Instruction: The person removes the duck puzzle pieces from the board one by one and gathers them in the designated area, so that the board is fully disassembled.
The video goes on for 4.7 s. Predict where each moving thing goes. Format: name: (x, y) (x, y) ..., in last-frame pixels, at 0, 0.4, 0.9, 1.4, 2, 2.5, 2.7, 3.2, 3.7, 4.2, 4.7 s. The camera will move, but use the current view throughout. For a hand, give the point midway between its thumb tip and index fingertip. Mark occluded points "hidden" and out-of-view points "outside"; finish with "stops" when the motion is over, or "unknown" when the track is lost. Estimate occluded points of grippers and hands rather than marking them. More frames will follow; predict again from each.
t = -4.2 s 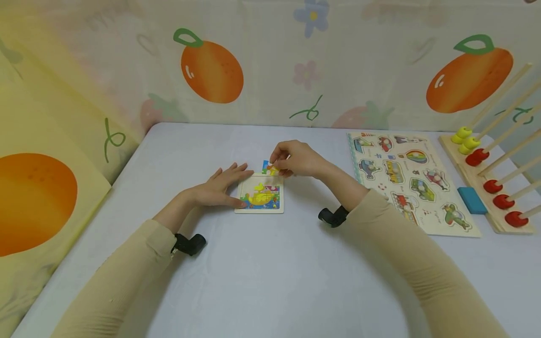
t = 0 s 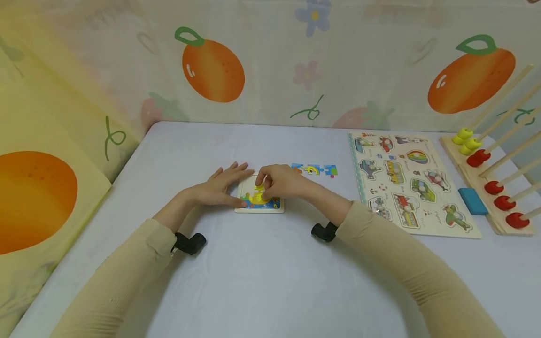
yellow duck-body puzzle piece: (260, 192) (259, 192) (259, 192) (260, 192) (260, 191) (260, 190) (259, 188) (259, 187) (263, 182) (276, 172) (297, 171)
right hand: (256, 192) (255, 192) (254, 193) (255, 193) (255, 192) (255, 191) (255, 187) (254, 183) (258, 176) (272, 165) (292, 164)

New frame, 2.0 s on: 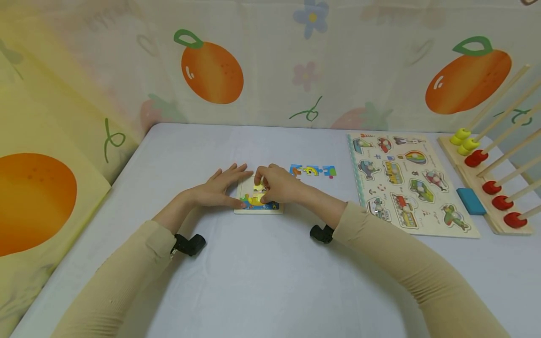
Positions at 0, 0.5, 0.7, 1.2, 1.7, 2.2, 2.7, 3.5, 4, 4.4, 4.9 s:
yellow duck-body puzzle piece: (260, 192) (259, 191) (259, 189) (259, 187) (262, 182) (275, 173) (296, 172) (314, 182) (312, 185) stops
thin wooden toothpick: hidden (261, 179) (261, 178) (263, 175) hidden hidden hidden hidden hidden (320, 169) (321, 166)
right hand: (254, 193) (254, 192) (254, 188) (254, 184) (257, 176) (271, 166) (291, 165) (308, 175) stops

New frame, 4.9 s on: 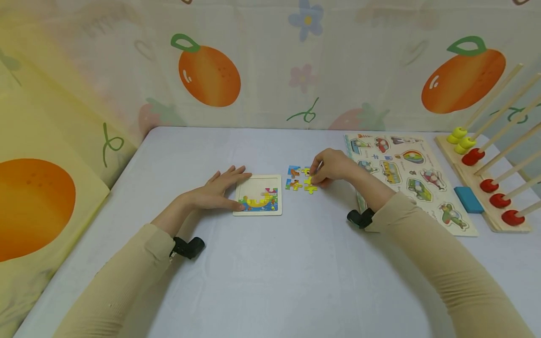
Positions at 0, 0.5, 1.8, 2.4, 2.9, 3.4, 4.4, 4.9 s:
pink and yellow puzzle piece: (270, 192) (270, 192) (270, 192) (270, 192) (270, 192) (270, 191) (269, 190) (283, 178)
thin wooden toothpick: (319, 167) (309, 165) hidden hidden hidden (271, 181) hidden hidden
right hand: (307, 178) (298, 174) (265, 193) (264, 195) (264, 195) (263, 194) (264, 190) (277, 178)

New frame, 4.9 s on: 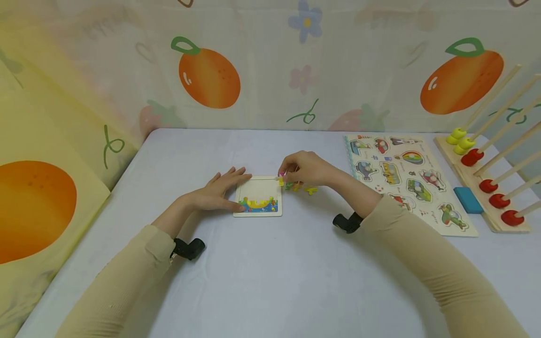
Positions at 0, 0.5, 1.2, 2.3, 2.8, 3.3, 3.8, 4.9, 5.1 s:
pink and yellow puzzle piece: (283, 179) (307, 179) (327, 184) stops
thin wooden toothpick: hidden hidden hidden hidden (334, 166) (321, 168) hidden (260, 191) (257, 190)
right hand: (277, 179) (301, 174) (322, 180) (325, 181) (323, 178) (309, 179) (292, 186) (255, 195) (251, 196)

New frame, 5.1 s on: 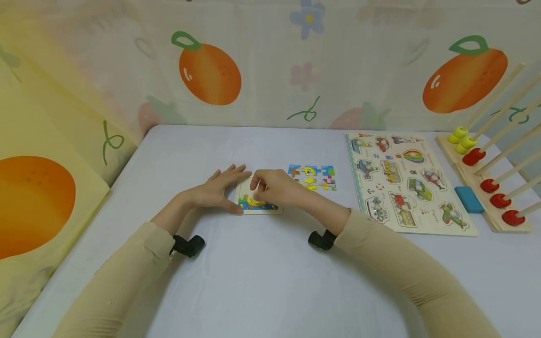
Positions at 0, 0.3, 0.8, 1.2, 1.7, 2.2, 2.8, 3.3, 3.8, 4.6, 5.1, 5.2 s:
blue and green corner puzzle piece: (244, 203) (244, 203) (244, 203) (244, 203) (245, 203) (245, 202) (244, 200) (252, 191) (270, 186) (292, 198) stops
thin wooden toothpick: (257, 188) (252, 187) (252, 189) (251, 190) (250, 191) (248, 189) (250, 186) (258, 180) (286, 174) (298, 182) stops
right hand: (251, 193) (244, 198) (243, 200) (242, 201) (243, 201) (242, 199) (242, 193) (249, 185) (268, 180) (289, 191) stops

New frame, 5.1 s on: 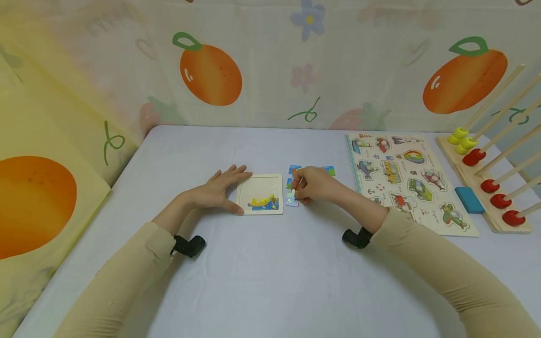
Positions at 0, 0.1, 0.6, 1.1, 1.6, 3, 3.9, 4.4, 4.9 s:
thin wooden toothpick: (298, 183) (298, 183) hidden hidden hidden hidden hidden (260, 192) hidden
right hand: (289, 193) (289, 193) (289, 193) (288, 191) (276, 189) (253, 204) stops

